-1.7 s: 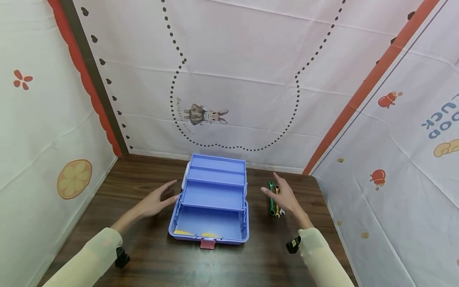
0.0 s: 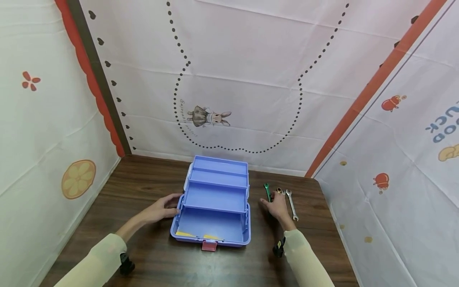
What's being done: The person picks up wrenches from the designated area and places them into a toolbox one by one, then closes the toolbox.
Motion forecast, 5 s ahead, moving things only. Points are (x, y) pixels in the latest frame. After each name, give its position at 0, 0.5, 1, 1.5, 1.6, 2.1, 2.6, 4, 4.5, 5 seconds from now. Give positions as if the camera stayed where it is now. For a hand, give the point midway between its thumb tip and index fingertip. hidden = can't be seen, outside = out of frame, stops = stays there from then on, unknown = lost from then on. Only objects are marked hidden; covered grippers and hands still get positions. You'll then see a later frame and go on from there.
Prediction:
green combination wrench: (269, 195) (268, 194) (264, 195) (262, 196) (261, 196) (263, 197) (262, 199) (250, 179) (236, 182) (221, 185)
right hand: (264, 198) (266, 199) (266, 201) (264, 202) (264, 202) (264, 202) (263, 203) (253, 185) (239, 187) (224, 190)

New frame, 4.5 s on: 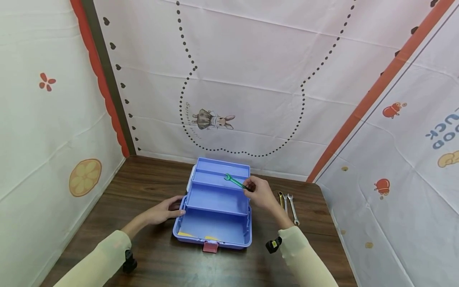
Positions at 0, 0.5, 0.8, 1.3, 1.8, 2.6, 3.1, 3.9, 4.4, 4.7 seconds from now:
green combination wrench: (239, 183) (224, 186) (217, 192) (215, 201) (216, 202) (216, 205) (220, 206) stops
right hand: (241, 189) (226, 192) (220, 197) (216, 204) (216, 205) (218, 202) (235, 197) (272, 192) (278, 199) (278, 204)

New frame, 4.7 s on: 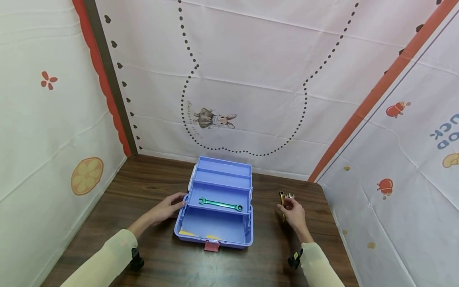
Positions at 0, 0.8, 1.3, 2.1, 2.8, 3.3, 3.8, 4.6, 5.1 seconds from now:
gold combination wrench: (283, 206) (276, 204) (274, 204) (273, 204) (274, 202) (264, 185) (239, 183) (221, 194) (219, 196)
right hand: (279, 203) (274, 206) (272, 208) (273, 208) (272, 206) (263, 187) (237, 188) (219, 197) (217, 199)

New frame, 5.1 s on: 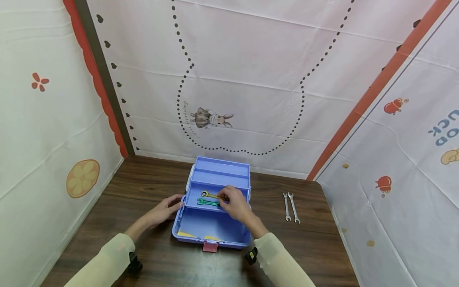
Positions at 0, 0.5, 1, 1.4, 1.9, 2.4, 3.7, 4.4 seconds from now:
right hand: (215, 199) (214, 201) (214, 202) (214, 200) (221, 197) (249, 190) (282, 205) (284, 206)

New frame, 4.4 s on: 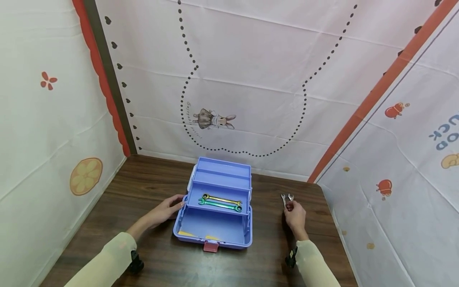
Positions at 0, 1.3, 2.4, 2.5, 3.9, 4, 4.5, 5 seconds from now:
small silver wrench: (285, 204) (283, 205) (265, 186) (264, 185) (221, 195) (219, 196) (216, 200) (218, 202)
right hand: (285, 208) (282, 211) (265, 191) (263, 190) (219, 200) stops

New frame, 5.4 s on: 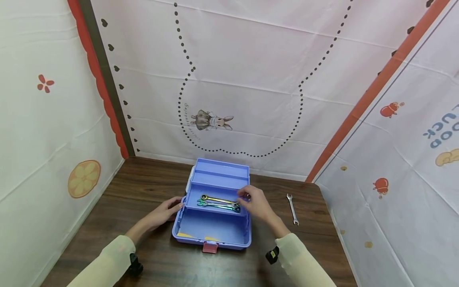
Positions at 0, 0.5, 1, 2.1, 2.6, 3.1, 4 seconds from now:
right hand: (235, 198) (258, 199) (276, 199) (291, 212) stops

